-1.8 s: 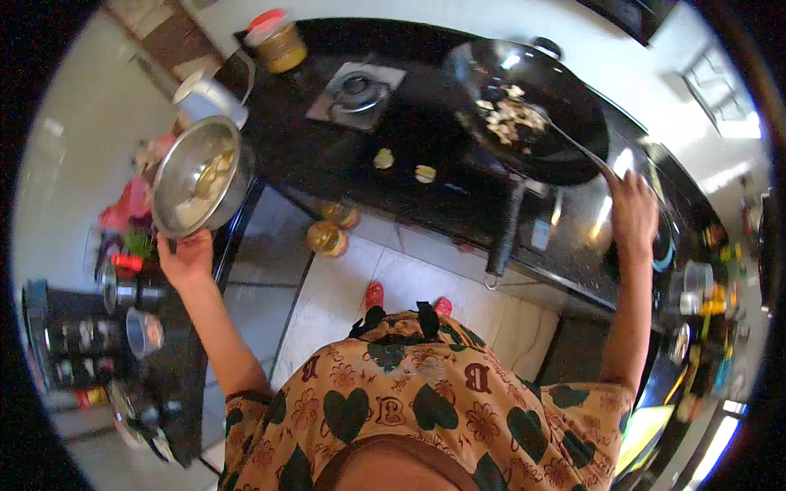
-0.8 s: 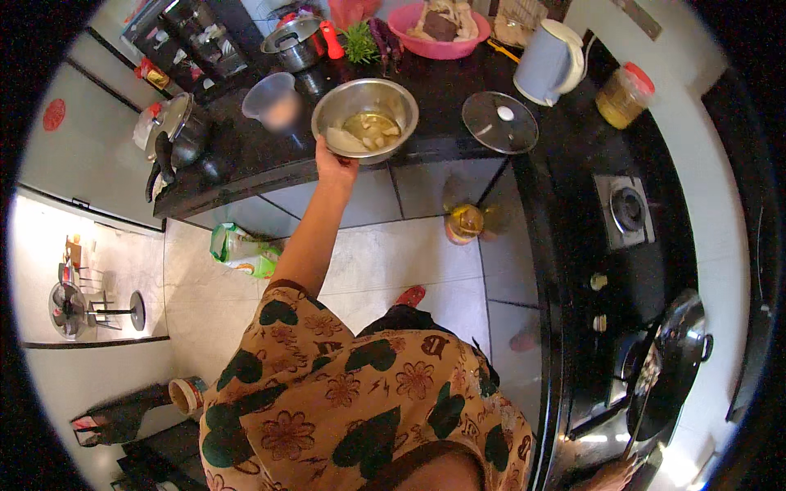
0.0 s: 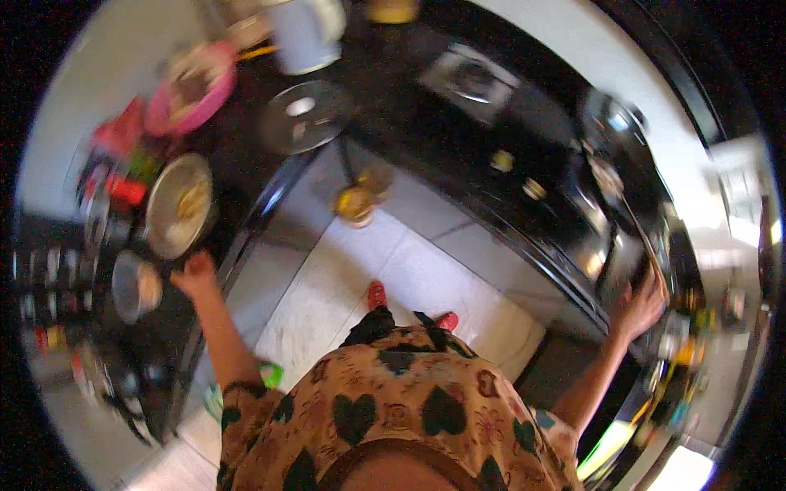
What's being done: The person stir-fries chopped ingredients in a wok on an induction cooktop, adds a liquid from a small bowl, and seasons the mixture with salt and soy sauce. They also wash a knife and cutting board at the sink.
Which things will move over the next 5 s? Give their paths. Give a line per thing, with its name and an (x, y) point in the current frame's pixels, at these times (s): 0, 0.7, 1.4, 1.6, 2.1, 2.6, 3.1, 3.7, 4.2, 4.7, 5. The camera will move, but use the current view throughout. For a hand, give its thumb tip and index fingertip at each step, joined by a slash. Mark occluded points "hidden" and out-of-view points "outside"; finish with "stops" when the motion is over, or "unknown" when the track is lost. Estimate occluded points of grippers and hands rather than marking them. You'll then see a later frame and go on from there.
metal spatula with wooden handle: (636, 227) (598, 256) stops
small steel bowl of garlic pieces: (679, 344) (679, 344) (679, 344) (679, 344) (656, 390) (642, 401) (627, 401) stops
cleaver with teal handle: hidden (607, 461) (607, 461) (607, 461) (607, 461) (607, 461) (607, 461) (599, 468) (565, 482) (570, 473) (604, 452)
pile of minced ginger: hidden hidden (592, 467) (592, 467) (592, 467) (592, 467) (592, 467) (592, 467) (574, 468) (570, 457) (580, 428)
left hand: (170, 270)/(183, 249) (489, 298)/(483, 307) (563, 359)/(560, 359) (583, 365)/(580, 365) (617, 383)/(614, 383) (628, 392)/(621, 389) (610, 401)/(606, 400) (589, 436)/(589, 433) (566, 473)/(585, 462) (577, 471)/(589, 458) (611, 447)/(626, 437)
right hand: (635, 285)/(657, 269) (580, 411)/(598, 405) (575, 441)/(589, 439) (602, 431)/(611, 430) (633, 391)/(633, 387) (624, 404)/(627, 397) (616, 425)/(621, 426) (580, 478)/(586, 477) (547, 490)/(545, 489) (553, 479)/(550, 477) (582, 461)/(580, 459)

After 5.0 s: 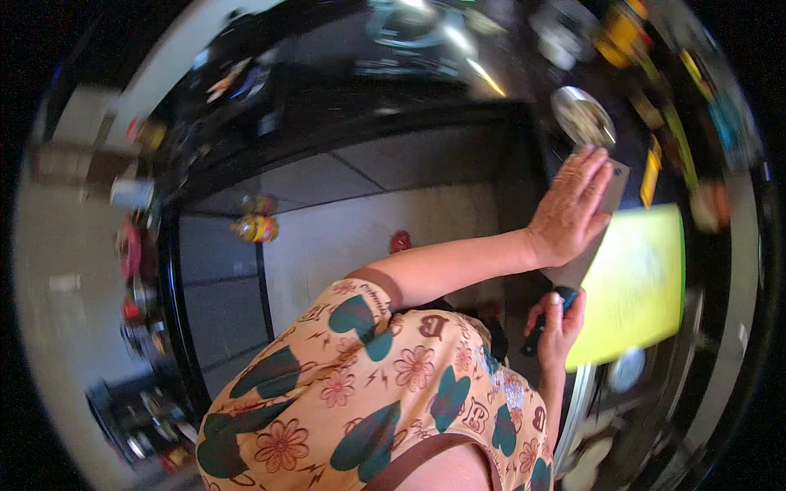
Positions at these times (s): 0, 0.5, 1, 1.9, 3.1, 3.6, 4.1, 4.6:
metal spatula with wooden handle: (224, 85) (224, 85) (224, 85) (224, 85) (224, 85) (322, 70) (328, 58) (336, 54)
cleaver with teal handle: (589, 239) (386, 41) (376, 4) (664, 381) hidden hidden hidden hidden
pile of minced ginger: (536, 228) (404, 115) (310, 60) (310, 60) (310, 60) hidden hidden hidden
left hand: (608, 218)/(610, 162) outside (263, 7)/(260, 11) (572, 308)/(578, 311) (342, 307)/(347, 303) (270, 321)/(272, 320) (253, 299)/(254, 297) (234, 280)/(235, 277)
right hand: (555, 292)/(556, 290) (397, 82)/(409, 84) (407, 64)/(413, 59) (637, 395)/(647, 395) (353, 213)/(336, 193) (323, 89)/(320, 85) (334, 41)/(319, 45) (345, 24)/(324, 32)

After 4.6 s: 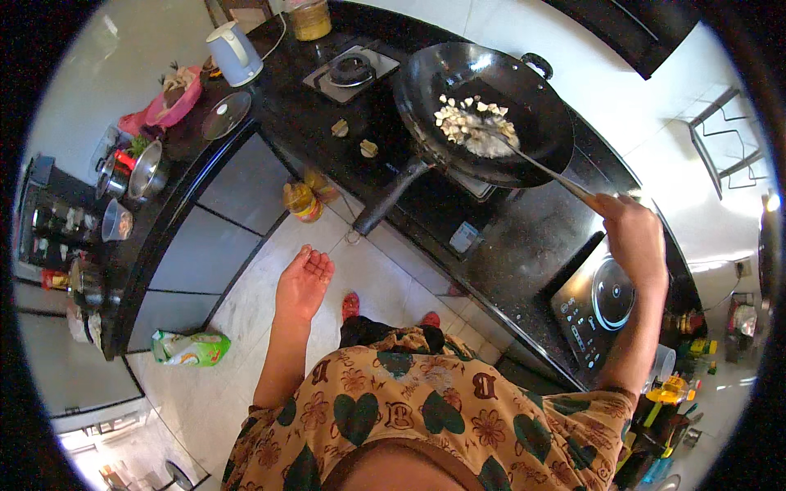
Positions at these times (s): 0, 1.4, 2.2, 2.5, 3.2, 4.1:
metal spatula with wooden handle: (545, 171) (495, 182) (488, 156) (487, 167) (537, 175) (514, 176)
left hand: (304, 251)/(307, 249) (263, 208)/(267, 209) (260, 235)/(262, 235) (272, 228)/(275, 228) (266, 234)/(268, 236) (270, 229)/(272, 228)
right hand: (612, 215)/(598, 199) (559, 243)/(558, 230) (531, 201)/(533, 199) (525, 219)/(527, 206) (597, 237)/(582, 212) (556, 235)/(553, 218)

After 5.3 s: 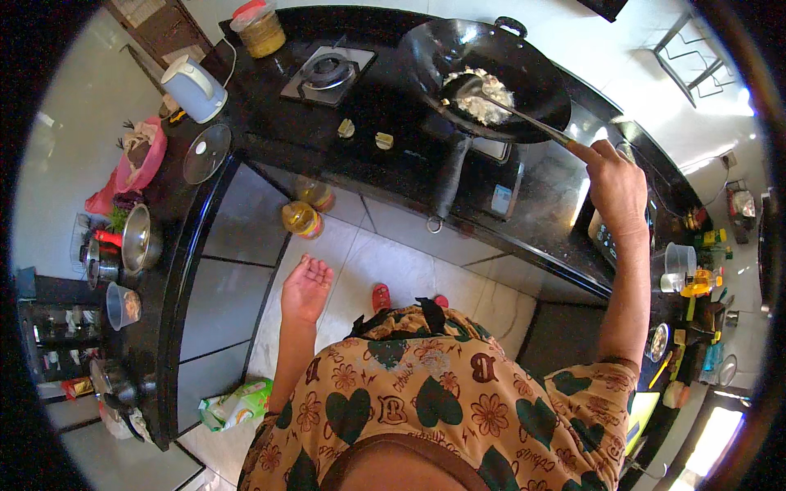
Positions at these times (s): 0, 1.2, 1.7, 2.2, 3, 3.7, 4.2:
metal spatula with wooden handle: (528, 119) (533, 114) (531, 118) (526, 123) (554, 138) stops
left hand: (304, 258)/(305, 257) (309, 250)/(310, 248) (315, 245)/(317, 244) (358, 258)/(360, 259) (484, 340)/(484, 342) (599, 382)/(599, 384) (612, 409)/(604, 410)
right hand: (600, 166)/(578, 144) (584, 152)/(570, 134) (578, 154)/(565, 138) (566, 175)/(565, 151) (441, 464)/(440, 459) (566, 474)/(570, 471) (622, 465)/(627, 464)

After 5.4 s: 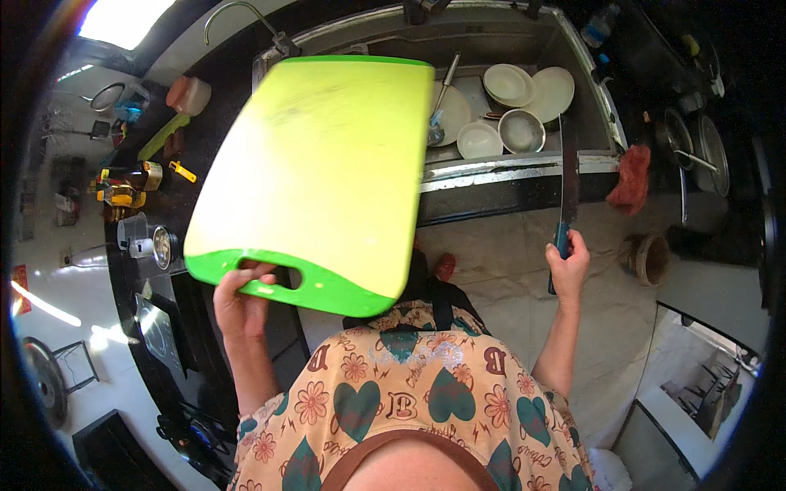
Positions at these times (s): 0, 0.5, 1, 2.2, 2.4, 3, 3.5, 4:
cleaver with teal handle: (569, 184) (595, 176) (506, 86) (438, 120) (445, 105) (427, 111) (449, 106) (422, 96)
green cutting board: (319, 182) (462, 124) (471, 122) (501, 110) stops
left hand: (247, 273)/(246, 241) (432, 150)/(440, 141) (473, 168)/(480, 171) (456, 143)/(454, 136) (462, 127)/(461, 121) (452, 128)/(450, 122) (466, 124)/(464, 117) (454, 118)/(452, 110)
right hand: (550, 246)/(561, 236) (584, 207)/(597, 194) (540, 122)/(543, 113) (445, 9)/outside (466, 33)/(461, 12) (447, 112)/(436, 81) (502, 104)/(507, 79) (481, 100)/(502, 77)

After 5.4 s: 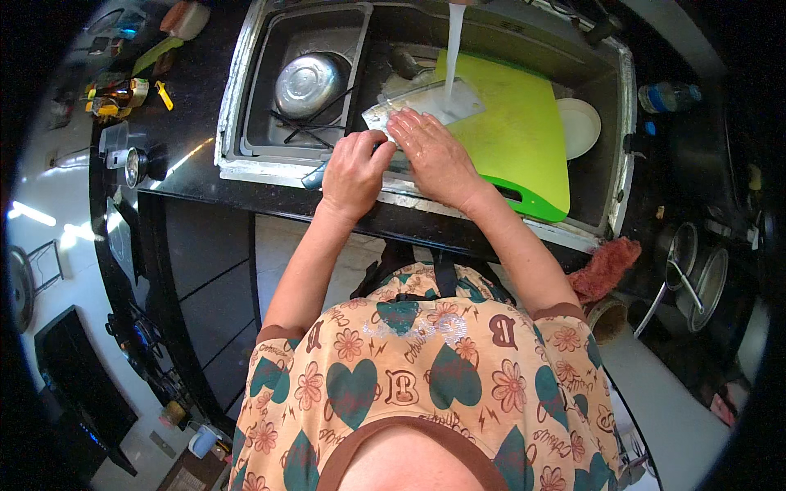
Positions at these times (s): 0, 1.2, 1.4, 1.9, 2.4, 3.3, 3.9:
cleaver with teal handle: (415, 108) (366, 138) (358, 138) (354, 132) (359, 129) (361, 139) (380, 129)
steel pull-out faucet spout: hidden (550, 12) (575, 9) (583, 5) outside stops
left hand: (381, 155)/(389, 147) (333, 184)/(336, 176) (327, 184)/(327, 175) (321, 179)/(321, 171) (325, 176)/(324, 168) (333, 189)/(333, 181) (355, 179)/(354, 170)
right hand: (419, 146)/(399, 122) outside outside outside (525, 63)/(521, 76) (458, 116)/(474, 95) (493, 118)/(507, 101)

